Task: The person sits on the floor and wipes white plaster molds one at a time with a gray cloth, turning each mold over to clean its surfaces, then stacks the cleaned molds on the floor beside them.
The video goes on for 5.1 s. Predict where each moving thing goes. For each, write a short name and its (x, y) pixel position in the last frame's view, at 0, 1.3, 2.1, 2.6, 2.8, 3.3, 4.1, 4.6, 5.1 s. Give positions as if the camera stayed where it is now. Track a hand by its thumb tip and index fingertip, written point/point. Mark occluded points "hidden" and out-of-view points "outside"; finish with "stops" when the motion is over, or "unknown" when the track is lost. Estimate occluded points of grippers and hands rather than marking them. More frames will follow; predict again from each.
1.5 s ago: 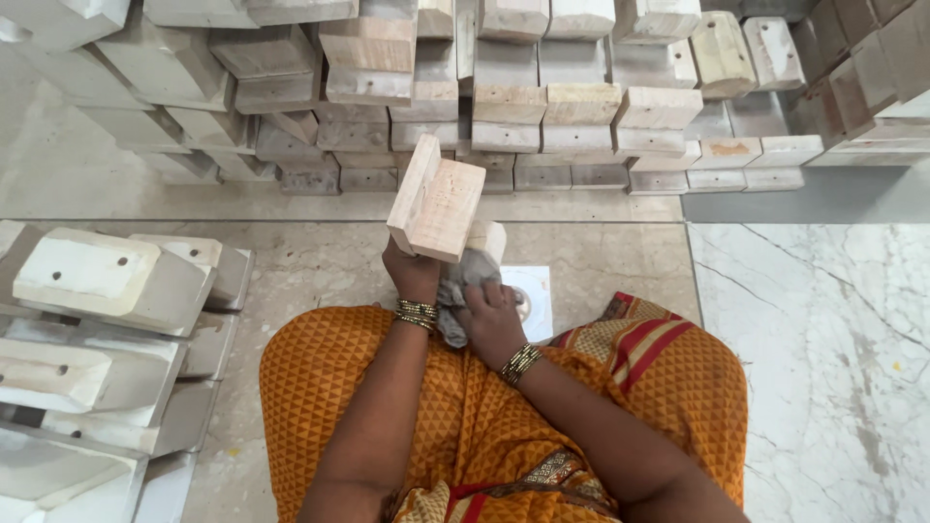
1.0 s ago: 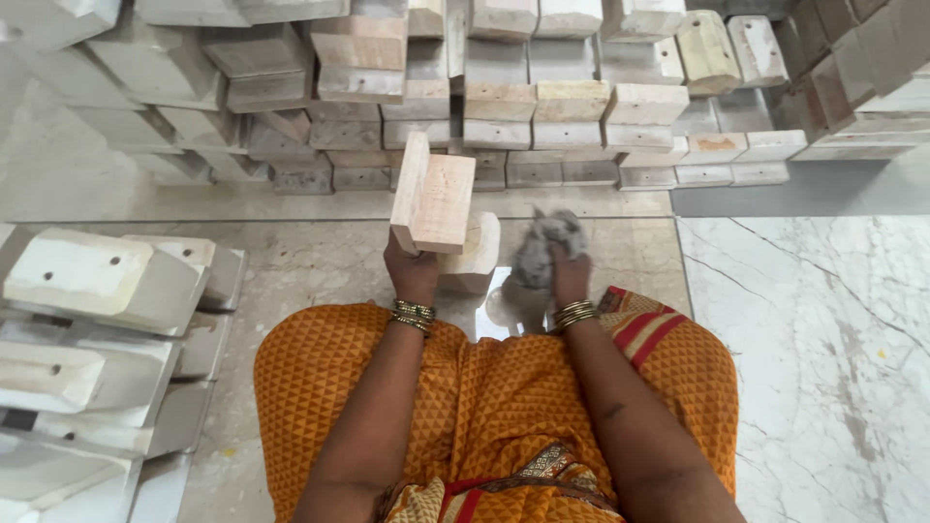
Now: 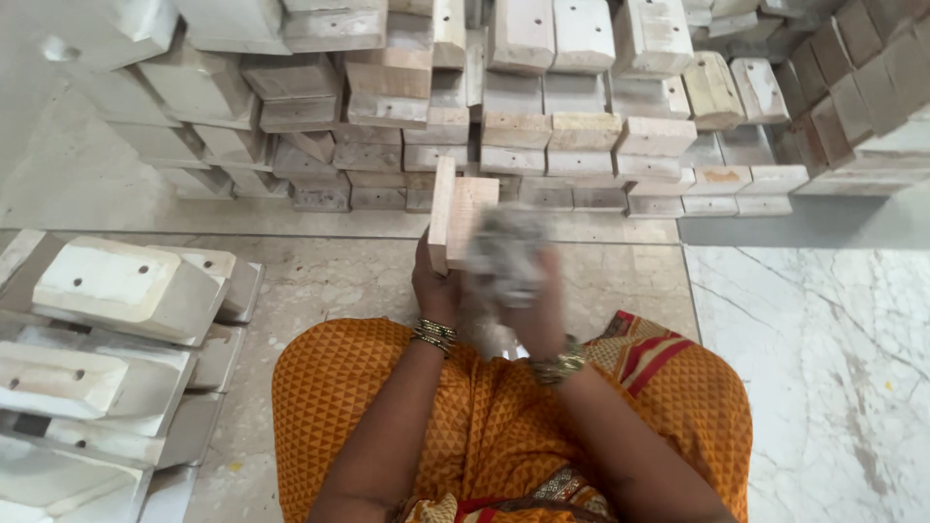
white plaster mold with cream block: (459, 230) (457, 236) (472, 225) (478, 229) (489, 235) (488, 253) (469, 266) (491, 244) (485, 249)
gray cloth: (504, 259) (503, 247) (625, 202) (533, 193) (556, 215) (589, 207) (473, 215) (645, 238) (504, 306)
left hand: (458, 251)/(432, 223) (457, 265)/(430, 238) (464, 248)/(437, 224) (474, 257)/(445, 226) (499, 266)/(453, 231) (500, 288)/(426, 215) (523, 263)/(484, 222) (527, 285)/(438, 222) (479, 271)/(441, 227)
right hand: (499, 273)/(505, 250) (508, 228)/(479, 223) (599, 219)/(609, 226) (531, 201)/(543, 193) (542, 226)/(547, 222) (574, 231)/(579, 227) (475, 241)/(485, 224) (629, 251)/(639, 240) (497, 313)/(520, 281)

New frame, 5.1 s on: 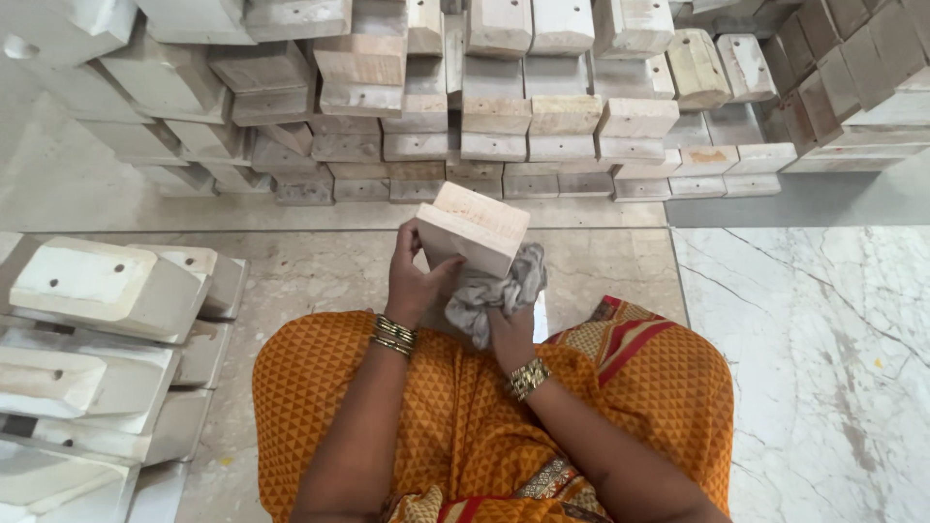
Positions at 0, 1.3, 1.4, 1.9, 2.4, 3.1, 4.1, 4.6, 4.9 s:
white plaster mold with cream block: (471, 238) (460, 235) (460, 236) (467, 235) (462, 241) (472, 228) (468, 218) (459, 221) (467, 220)
gray cloth: (494, 295) (523, 220) (523, 222) (563, 205) (516, 279) (525, 250) (497, 296) (509, 235) (505, 272)
left hand: (466, 261)/(426, 218) (462, 278)/(438, 252) (461, 277)/(438, 250) (464, 274)/(442, 249) (462, 279)/(438, 252) (478, 284)/(465, 254) (488, 280)/(473, 248) (481, 295)/(473, 266) (472, 295)/(477, 262)
right hand: (487, 302)/(509, 270) (515, 239)/(528, 205) (515, 240)/(526, 213) (563, 227)/(568, 213) (498, 283)/(504, 268) (534, 242)/(533, 237) (494, 259)/(480, 284) (493, 259)/(520, 219) (494, 278)/(499, 257)

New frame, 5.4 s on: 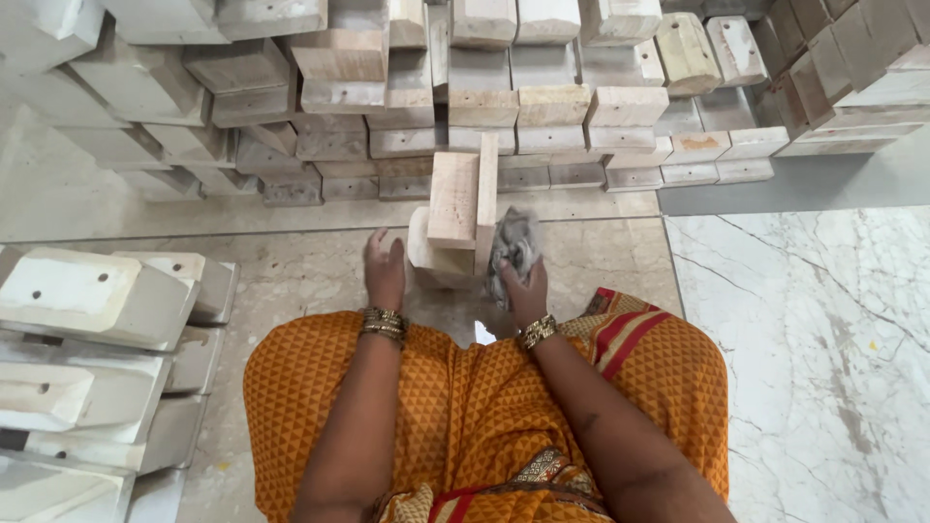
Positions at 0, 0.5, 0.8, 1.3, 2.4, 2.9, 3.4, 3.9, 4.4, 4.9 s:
white plaster mold with cream block: (459, 215) (469, 198) (471, 199) (466, 204) (468, 205) (469, 199) (474, 204) (472, 201) (465, 198) (477, 233)
gray cloth: (511, 250) (534, 216) (571, 204) (518, 241) (487, 305) (499, 277) (534, 291) (479, 310) (487, 295) (541, 270)
left hand: (403, 232)/(387, 219) (454, 244)/(418, 251) (479, 276)/(425, 218) (474, 284)/(439, 236) (476, 277)/(437, 232) (467, 266)/(440, 228) (454, 261)/(434, 226) (470, 264)/(431, 223) (522, 212)/(522, 149) (520, 231)/(507, 200)
right hand: (486, 265)/(510, 244) (499, 243)/(526, 218) (557, 223)/(565, 214) (496, 253)/(518, 220) (467, 290)/(468, 278) (494, 266)/(495, 255) (548, 273)/(536, 276) (469, 297)/(473, 290) (486, 277)/(483, 270) (540, 249)/(541, 244)

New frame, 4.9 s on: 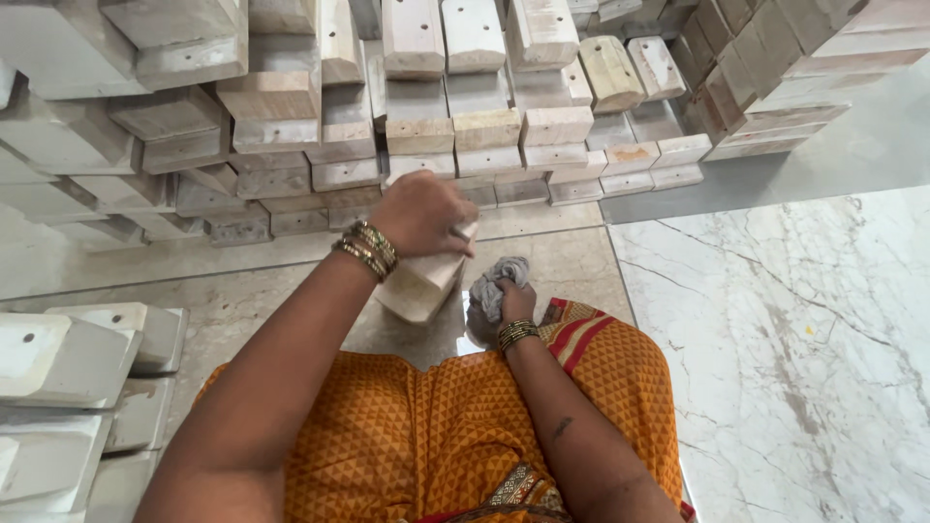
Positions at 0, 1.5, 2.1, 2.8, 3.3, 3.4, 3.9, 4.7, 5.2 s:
white plaster mold with cream block: (427, 259) (387, 289) (381, 297) (374, 304) (363, 295) (365, 297) (357, 298) (366, 300) (396, 294)
gray cloth: (498, 288) (497, 271) (501, 278) (539, 271) (472, 287) (472, 291) (475, 273) stops
left hand: (469, 253)/(454, 224) (299, 242)/(293, 247) (290, 252)/(275, 266) (285, 278)/(270, 271) (278, 268)/(260, 266) (280, 267)/(260, 265) (269, 263)/(246, 266) (283, 268)/(259, 267) (378, 262)/(344, 250)
right hand: (495, 267)/(496, 262) (487, 257)/(475, 270) (479, 263)/(477, 274) (571, 250)/(557, 260) (453, 270)/(447, 276) (450, 274)/(444, 281) (446, 276)/(475, 289) (447, 275)/(469, 289) (466, 256)/(483, 277)

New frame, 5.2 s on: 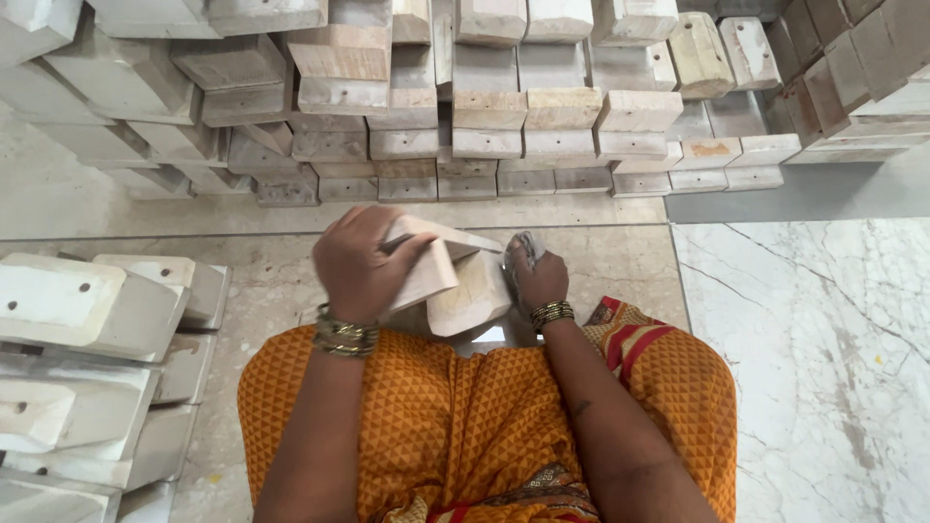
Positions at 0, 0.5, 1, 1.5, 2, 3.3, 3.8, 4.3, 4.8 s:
white plaster mold with cream block: (440, 272) (447, 243) (471, 242) (466, 234) (473, 227) (5, 451) outside outside outside
gray cloth: (522, 257) (499, 242) (513, 306) (568, 289) (589, 276) (584, 241) (563, 232) (569, 252) (578, 257)
left hand: (431, 237)/(397, 221) (467, 190)/(433, 170) (504, 181)/(477, 160) (444, 159)/(432, 137) (448, 241)/(434, 216) (7, 461)/(2, 467) outside outside outside
right hand: (512, 238)/(526, 261) (490, 246)/(491, 227) (483, 267)/(489, 264) (567, 265)/(554, 257) (591, 254)/(585, 255) (588, 206)/(578, 208) (571, 212)/(563, 213) (572, 232)/(564, 233) (580, 241)/(572, 243)

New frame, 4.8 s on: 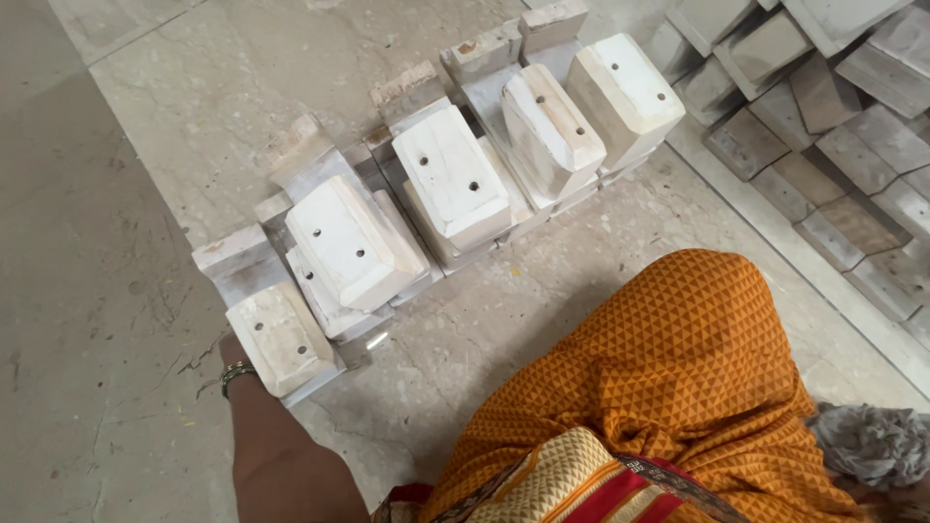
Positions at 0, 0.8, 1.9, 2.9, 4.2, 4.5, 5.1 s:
white plaster mold with cream block: (267, 317) (269, 315) (247, 278) (231, 293) hidden hidden hidden
gray cloth: (869, 442) (854, 411) (821, 401) (772, 348) (843, 391) stops
left hand: (242, 309)/(239, 327) (328, 378)/(265, 324) (314, 326)/(257, 273) (288, 239)/(298, 218) (846, 248)/(815, 261) (881, 232)/(839, 232) outside/(917, 183)
right hand: (896, 435)/(877, 427) (872, 384)/(853, 379) (866, 368)/(845, 364) (843, 310)/(822, 309) (882, 384)/(863, 367) stops

